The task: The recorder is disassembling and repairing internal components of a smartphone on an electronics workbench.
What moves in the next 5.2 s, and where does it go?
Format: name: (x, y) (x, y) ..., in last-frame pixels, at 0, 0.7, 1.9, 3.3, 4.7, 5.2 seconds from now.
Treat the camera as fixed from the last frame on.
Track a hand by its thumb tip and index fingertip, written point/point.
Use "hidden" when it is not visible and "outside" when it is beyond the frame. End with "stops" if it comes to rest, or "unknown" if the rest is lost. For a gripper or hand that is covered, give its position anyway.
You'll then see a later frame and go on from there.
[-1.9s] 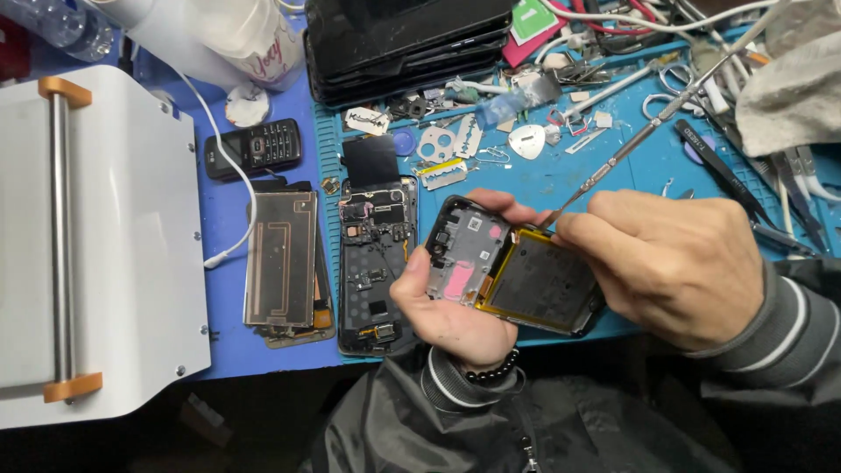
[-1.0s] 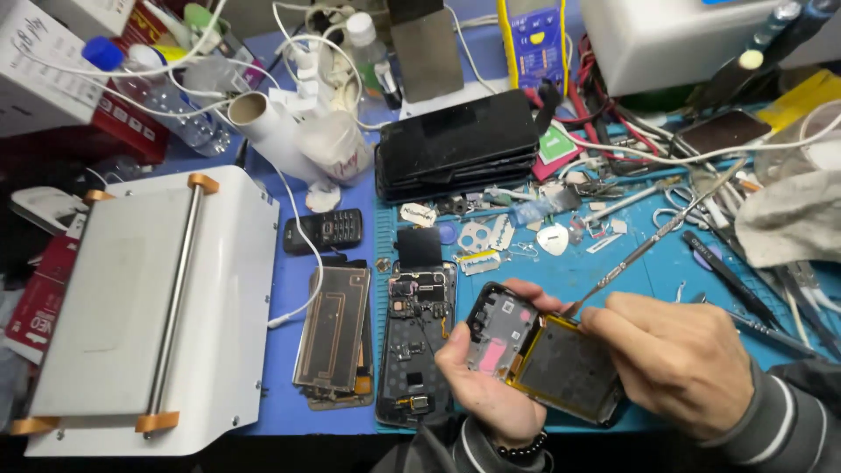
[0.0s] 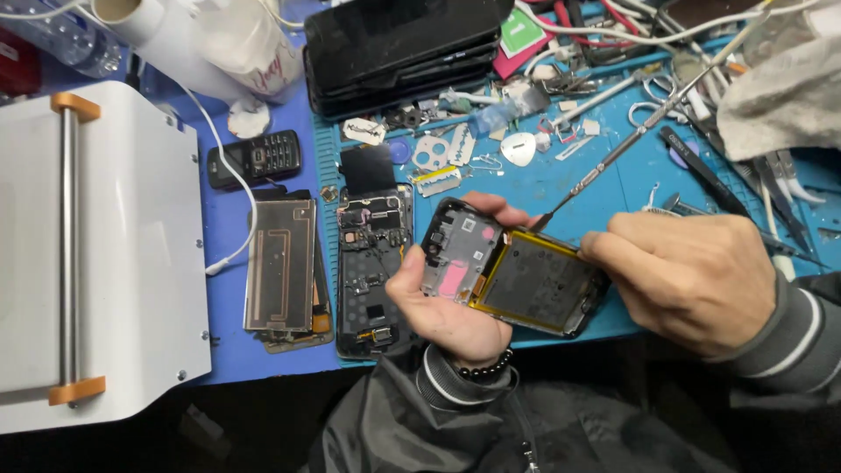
phone frame with yellow-edged battery: (511, 268) (512, 267) (514, 276) (524, 280) (511, 263) (514, 262)
long metal pry tool: (644, 127) (629, 143) (642, 139) (650, 141) (621, 136) (625, 136)
right hand: (615, 263)/(590, 243) (605, 253)/(586, 243) (602, 269)/(573, 242) (636, 285)/(603, 255) (597, 230)/(583, 228) (593, 238)/(584, 236)

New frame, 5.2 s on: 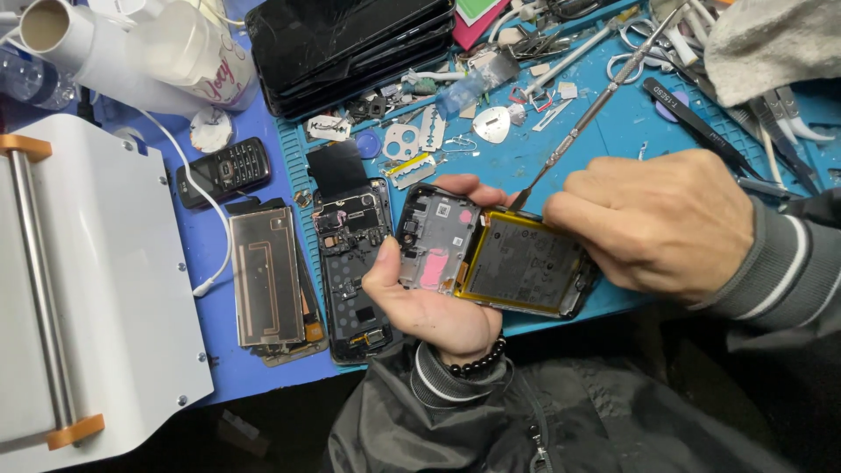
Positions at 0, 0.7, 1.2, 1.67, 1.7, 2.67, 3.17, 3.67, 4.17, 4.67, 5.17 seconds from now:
blue plastic opening pick: hidden (593, 230) (603, 219) (611, 209) (610, 207) hidden hidden hidden hidden hidden hidden
right hand: (578, 217)/(567, 216) (626, 226)/(640, 239) (582, 210)/(564, 196) (639, 210)/(617, 193) (633, 209)/(613, 193) (594, 215)/(564, 197) unknown

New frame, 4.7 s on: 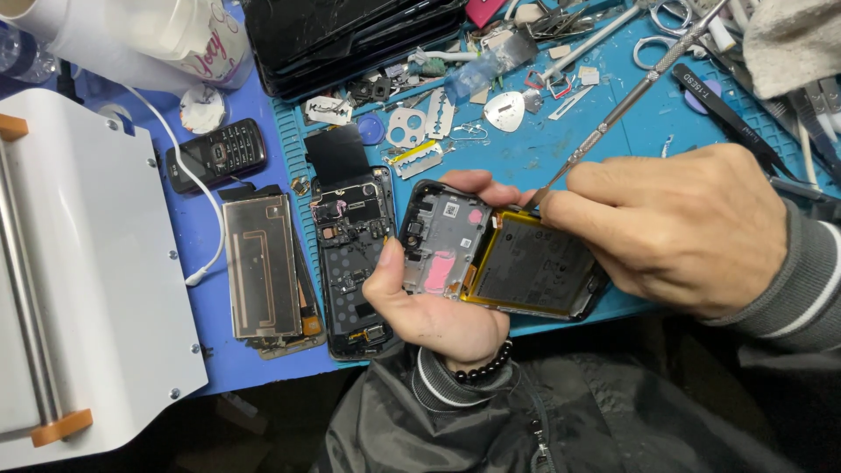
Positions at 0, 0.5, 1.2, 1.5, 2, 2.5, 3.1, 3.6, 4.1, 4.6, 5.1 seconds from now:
phone frame with yellow-edged battery: (502, 252) (504, 253) (502, 249) (503, 250) (501, 249) (499, 250) (495, 253) (506, 265) (516, 270) stops
long metal pry tool: (628, 102) (635, 107) (628, 105) (629, 106) (622, 106) (625, 101) (632, 112) (661, 97) (666, 94) stops
left hand: (388, 245)/(473, 174) (394, 248)/(479, 177) (391, 241)/(476, 169) (393, 240)/(475, 173) (392, 241)/(476, 170) (388, 236)/(473, 170) (391, 240)/(477, 175) (397, 245)/(482, 181) (409, 244)/(494, 183) stops
right hand: (585, 225)/(559, 204) (602, 227)/(588, 220) (610, 232)/(596, 222) (618, 239)/(603, 224) (623, 241)/(609, 229) (633, 236)/(595, 198) (576, 223)/(558, 211) (579, 230)/(582, 188) (599, 242)/(577, 228) (617, 251)/(590, 233) (637, 256)/(612, 236)

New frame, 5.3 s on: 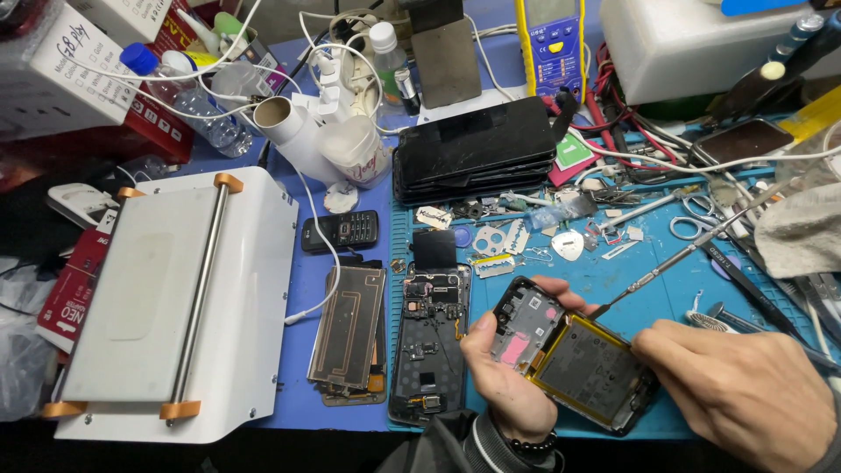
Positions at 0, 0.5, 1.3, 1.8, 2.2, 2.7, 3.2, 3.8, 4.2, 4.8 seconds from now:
phone frame with yellow-edged battery: (570, 357) (571, 359) (566, 360) (570, 362) (567, 357) (562, 339) stops
long metal pry tool: (687, 248) (689, 253) (696, 256) (694, 255) (683, 250) (679, 246) (672, 249) stops
right hand: (667, 374)/(646, 355) (659, 367)/(640, 347) (634, 351)/(621, 347) (633, 353)/(615, 341) (658, 363)/(640, 352) (618, 319)/(619, 314) (640, 326)/(617, 304) (614, 322)/(604, 315) (626, 333)/(622, 327) (654, 349)/(637, 331)

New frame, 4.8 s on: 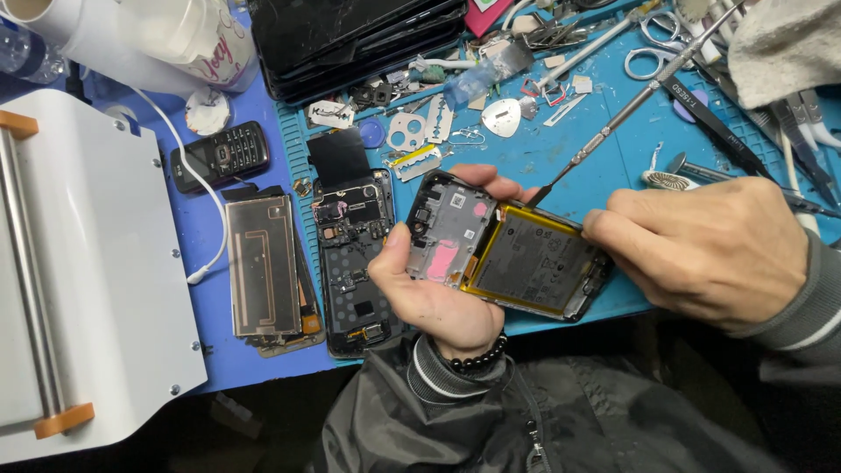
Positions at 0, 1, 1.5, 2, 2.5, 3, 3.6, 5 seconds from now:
long metal pry tool: (636, 100) (625, 106) (618, 117) (618, 119) (635, 119) (627, 115) (622, 109) (633, 121)
right hand: (619, 236)/(599, 219) (620, 230)/(613, 226) (622, 236)/(620, 233) (624, 238)/(601, 226) (618, 237)/(610, 220) (603, 223)/(598, 223) (608, 233)/(586, 224) (614, 245)/(608, 229)

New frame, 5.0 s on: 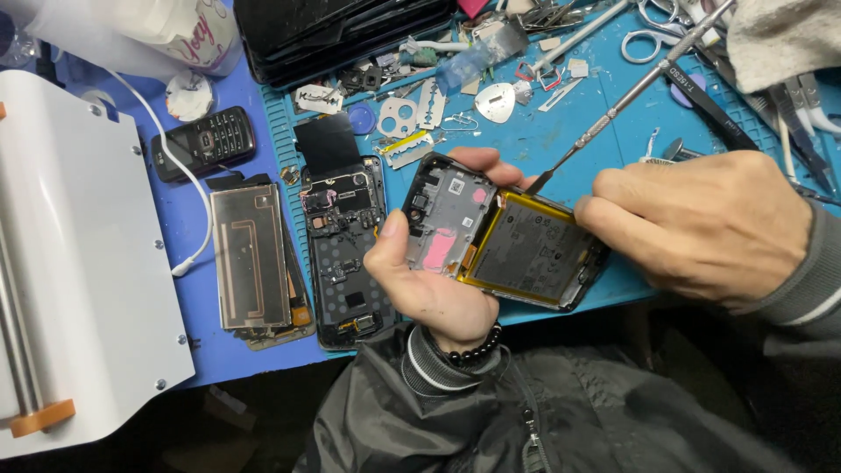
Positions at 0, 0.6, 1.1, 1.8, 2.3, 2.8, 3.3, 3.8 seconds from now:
long metal pry tool: (631, 95) (629, 93) (618, 95) (622, 94) (615, 93) (657, 89) (653, 89) (638, 89)
right hand: (608, 227)/(603, 210) (618, 218)/(601, 209) (619, 215)/(616, 210) (608, 213)/(589, 203) (601, 217)/(580, 205) (575, 190)/(573, 195) (591, 203)/(563, 193) (590, 206)/(568, 200)

